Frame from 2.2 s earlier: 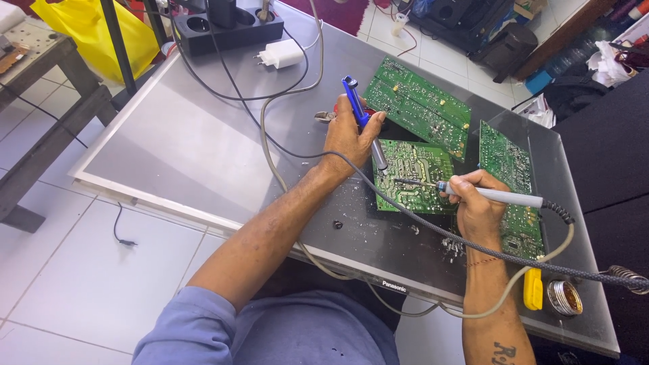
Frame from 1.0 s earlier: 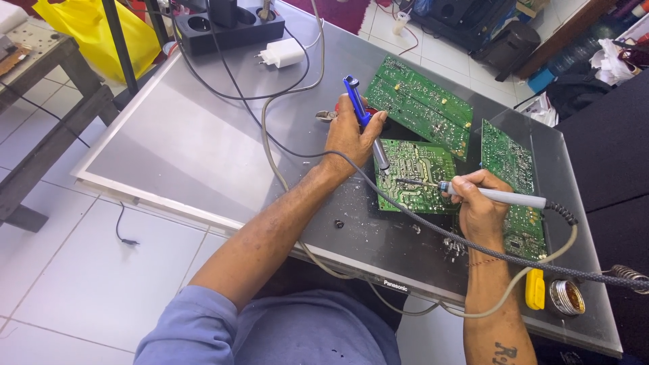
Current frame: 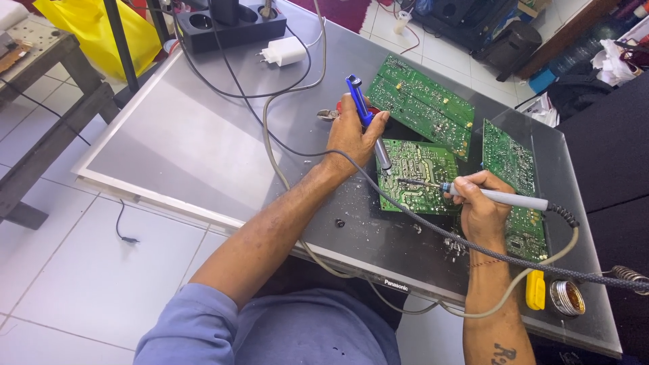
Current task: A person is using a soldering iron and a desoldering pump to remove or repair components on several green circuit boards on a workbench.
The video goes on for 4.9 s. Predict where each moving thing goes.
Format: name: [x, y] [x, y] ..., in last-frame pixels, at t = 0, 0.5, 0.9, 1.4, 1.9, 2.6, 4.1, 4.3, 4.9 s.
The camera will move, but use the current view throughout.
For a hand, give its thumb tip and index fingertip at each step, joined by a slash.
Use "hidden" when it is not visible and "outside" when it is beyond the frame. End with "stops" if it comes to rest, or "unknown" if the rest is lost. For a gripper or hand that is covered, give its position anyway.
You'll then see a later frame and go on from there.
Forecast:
left hand: [388, 113]/[369, 103] [388, 113]/[368, 103] [388, 114]/[369, 104] [387, 114]/[369, 104] [389, 117]/[373, 106] [397, 122]/[379, 111] [394, 117]/[375, 106] stops

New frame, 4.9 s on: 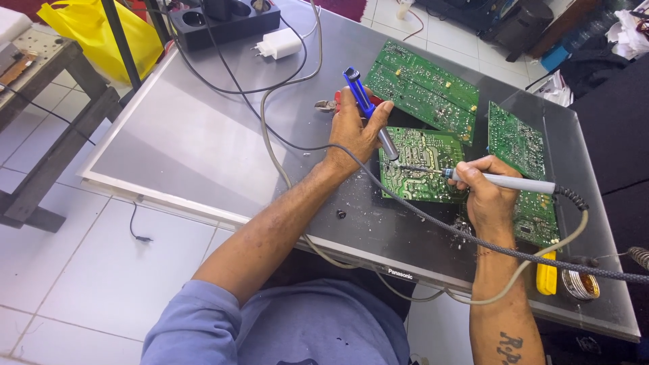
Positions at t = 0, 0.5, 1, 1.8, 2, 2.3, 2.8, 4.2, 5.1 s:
blue and silver desoldering pump: [370, 114] [372, 115] [370, 116] [362, 100] [367, 96] [371, 96] [364, 107] [371, 112] [375, 116]
left hand: [390, 102]/[370, 94] [390, 104]/[371, 95] [384, 101]/[372, 97] [355, 43]/[374, 92] [360, 40]/[380, 89] [372, 77]/[387, 70] [378, 74]/[371, 87] [386, 96]/[376, 94] [391, 100]/[381, 98]

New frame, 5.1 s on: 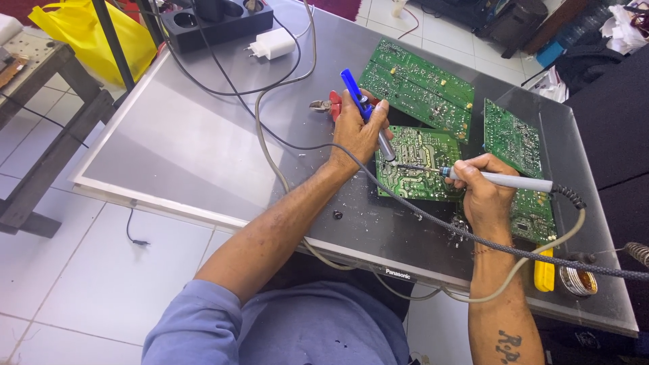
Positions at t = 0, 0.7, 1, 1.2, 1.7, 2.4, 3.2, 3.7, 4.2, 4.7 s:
left hand: [385, 100]/[375, 98] [373, 91]/[363, 88] [378, 96]/[368, 92] [382, 99]/[371, 94] [381, 100]/[372, 95] [382, 100]/[372, 95] [381, 100]/[372, 94] [381, 100]/[371, 95] [381, 100]/[372, 95] [377, 92]/[368, 89]

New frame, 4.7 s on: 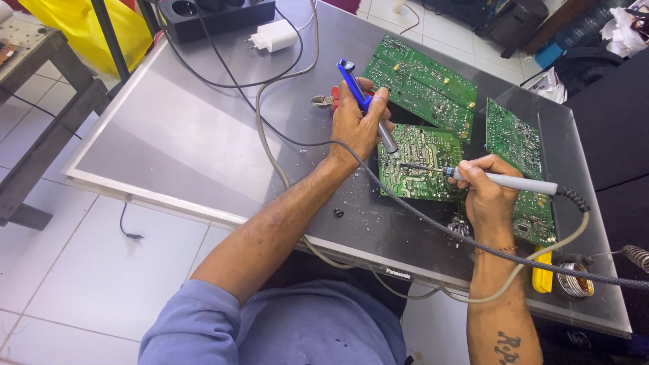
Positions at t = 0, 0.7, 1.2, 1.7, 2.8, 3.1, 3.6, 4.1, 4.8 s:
blue and silver desoldering pump: [369, 107] [379, 90] [376, 88] [394, 87] [385, 101] stops
left hand: [383, 89]/[373, 85] [383, 42]/[382, 98] [383, 35]/[386, 92] [408, 61]/[409, 48] [404, 89]/[395, 67] stops

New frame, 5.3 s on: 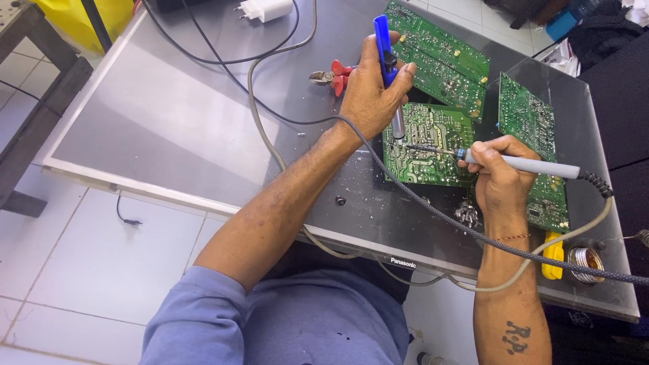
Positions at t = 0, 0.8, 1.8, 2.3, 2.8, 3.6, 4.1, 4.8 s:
blue and silver desoldering pump: [390, 79] [390, 78] [438, 314] hidden hidden [399, 126] [367, 83] [390, 81]
left hand: [411, 64]/[400, 40] [411, 65]/[400, 40] outside/[468, 348] unknown

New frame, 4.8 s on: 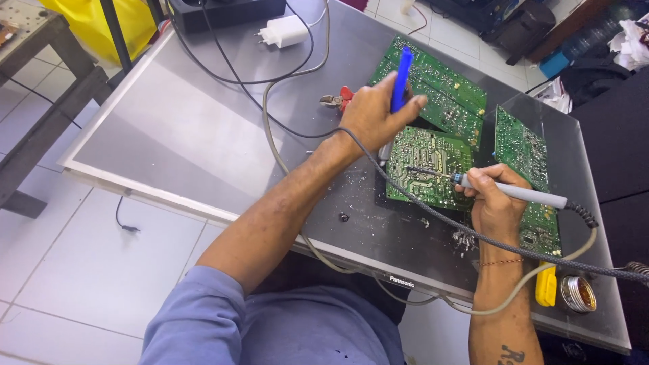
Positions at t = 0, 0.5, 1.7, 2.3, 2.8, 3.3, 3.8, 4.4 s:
blue and silver desoldering pump: [396, 106] [394, 106] [395, 106] [385, 88] [367, 92] [373, 89] [387, 89] [396, 101]
left hand: [422, 104]/[409, 104] [415, 93]/[409, 98] [416, 95]/[408, 101] [394, 62]/[393, 71] [363, 41]/[372, 93] [384, 62]/[382, 45] [408, 76]/[390, 71] [418, 92]/[399, 84]

